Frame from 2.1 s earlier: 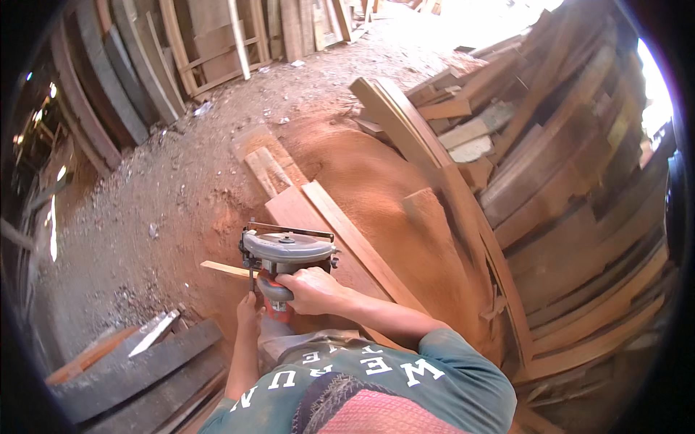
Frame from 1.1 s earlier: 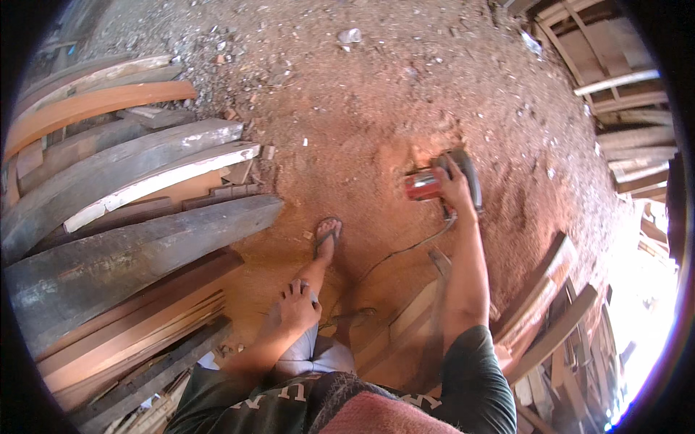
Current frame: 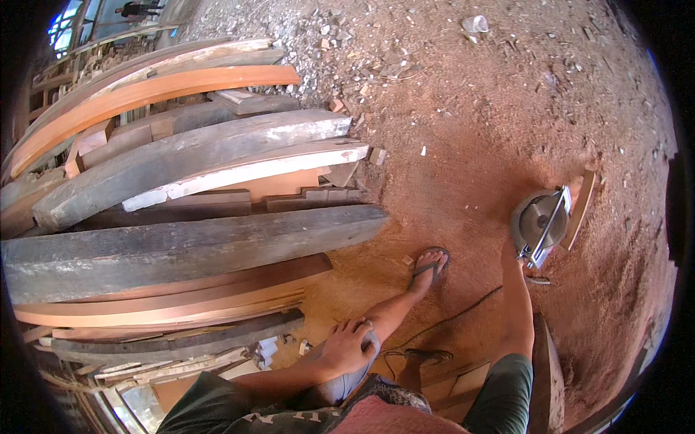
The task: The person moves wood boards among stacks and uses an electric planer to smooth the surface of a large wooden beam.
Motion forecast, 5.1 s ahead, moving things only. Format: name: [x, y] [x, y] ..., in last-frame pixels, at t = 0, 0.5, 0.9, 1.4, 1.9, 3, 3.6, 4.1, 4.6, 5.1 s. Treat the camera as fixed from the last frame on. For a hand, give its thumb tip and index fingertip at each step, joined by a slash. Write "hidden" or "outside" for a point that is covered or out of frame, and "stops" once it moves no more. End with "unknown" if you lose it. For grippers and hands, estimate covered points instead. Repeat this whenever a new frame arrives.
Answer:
left hand: [371, 345]/[370, 325] [376, 351]/[373, 332] [393, 342]/[396, 321] [410, 379]/[420, 353] [435, 392]/[447, 373] [452, 370]/[455, 358] [450, 397]/[450, 385] [465, 405]/[474, 389] [444, 411]/[455, 395] [435, 399]/[443, 385]
right hand: [508, 232]/[516, 221] [476, 275]/[482, 263] [428, 390]/[435, 378] outside outside outside outside outside outside outside

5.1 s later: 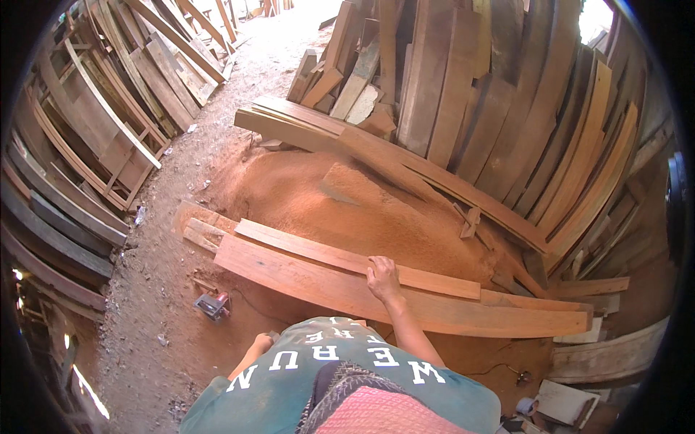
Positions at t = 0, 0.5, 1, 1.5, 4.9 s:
right hand: [370, 269]/[372, 259] [367, 274]/[370, 263] [354, 294]/[361, 276] [348, 304]/[361, 283] [356, 310]/[365, 286]

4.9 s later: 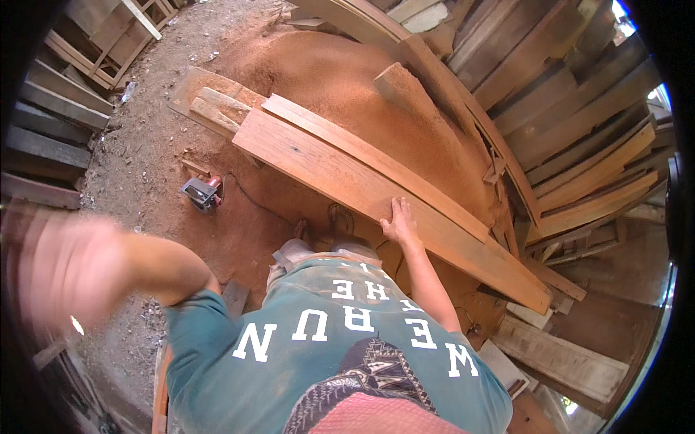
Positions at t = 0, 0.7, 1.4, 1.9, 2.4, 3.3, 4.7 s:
long narrow wood strip: [378, 162] [373, 175] [424, 98] [404, 32] stops
dark weathered board: [501, 235] [501, 235] [501, 235] [501, 235] [501, 235] [507, 252] [429, 170]
right hand: [383, 222]/[397, 199] [413, 189]/[424, 174] [466, 94]/[468, 95] [460, 96]/[464, 87] [470, 257]/[473, 251] [483, 241]/[493, 229] [428, 185]/[444, 142]

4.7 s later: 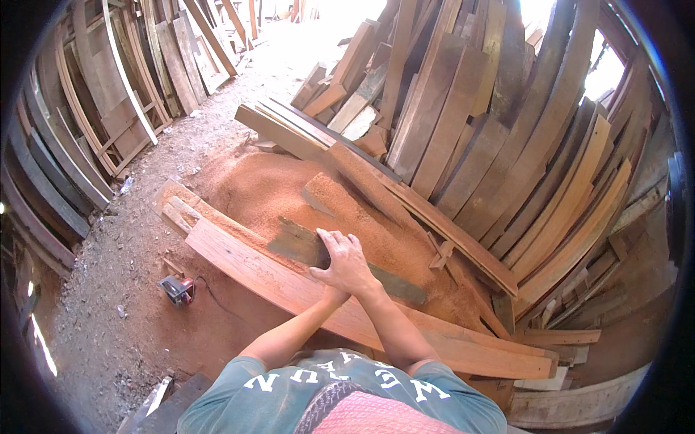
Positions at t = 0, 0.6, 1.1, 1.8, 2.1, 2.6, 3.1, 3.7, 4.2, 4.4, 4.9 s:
large wide reddish plank: [347, 317] [347, 317] [347, 317] [347, 317] [347, 317] [343, 318] [364, 336] [381, 354] [382, 332] [367, 343] [377, 325]
dark weathered board: [342, 264] [328, 223] [333, 255] [327, 122] [305, 123] stops
left hand: [363, 265]/[351, 251] [296, 201]/[297, 207] [265, 262]/[266, 266] [255, 351]/[244, 349] [262, 351]/[252, 349] [279, 311]/[268, 315] [277, 284]/[243, 290] [266, 277]/[231, 292] [268, 270]/[253, 282] [276, 272]/[254, 285] [293, 264]/[254, 281]
right hand: [315, 271]/[325, 230] [377, 288]/[389, 256] [369, 307]/[375, 286] [317, 149]/[325, 131] [337, 277]/[336, 269] [398, 319]/[405, 310] [477, 362]/[480, 374] [486, 354]/[476, 357] [492, 319]/[490, 322] [467, 299]/[472, 302] [440, 315]/[441, 322]

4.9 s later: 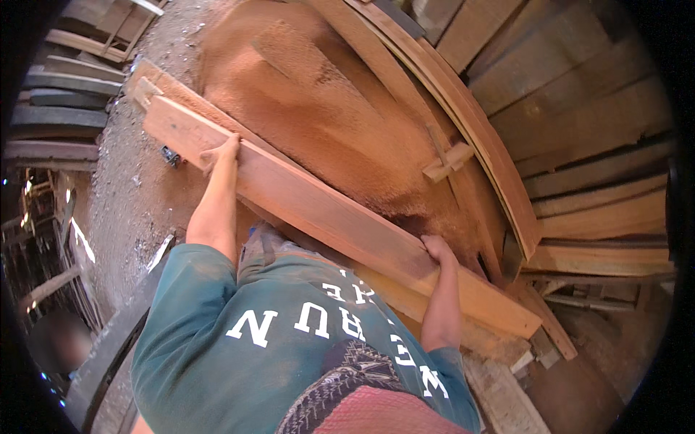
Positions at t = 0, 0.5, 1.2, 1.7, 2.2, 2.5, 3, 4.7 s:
large wide reddish plank: [337, 220] [328, 215] [328, 200] [315, 193] [288, 161] [142, 74] stops
left hand: [239, 136]/[198, 157] [238, 128]/[196, 129] [239, 139]/[211, 127] [228, 144]/[202, 133] [213, 177]/[193, 169] [218, 253]/[218, 251] [203, 264]/[218, 269] unknown
right hand: [422, 236]/[422, 243] [425, 278]/[426, 281] [399, 296]/[416, 275] [397, 294]/[408, 281] [348, 248]/[362, 213] [193, 210]/[186, 179] [160, 214]/[160, 201] [126, 167]/[127, 164]

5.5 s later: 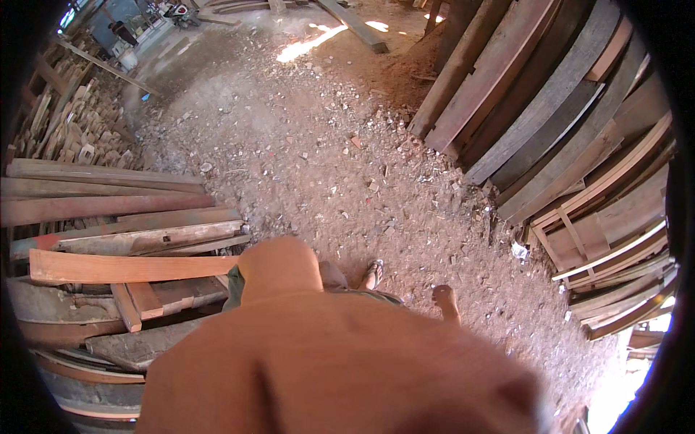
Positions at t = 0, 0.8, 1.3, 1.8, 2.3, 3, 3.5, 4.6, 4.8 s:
right hand: [429, 295]/[429, 293] [403, 299]/[402, 300] [370, 258]/[375, 255] [378, 286]/[384, 285] [388, 288]/[388, 288] [428, 207]/[429, 208] [419, 143]/[419, 142] [339, 72]/[343, 73] [334, 53]/[336, 56]

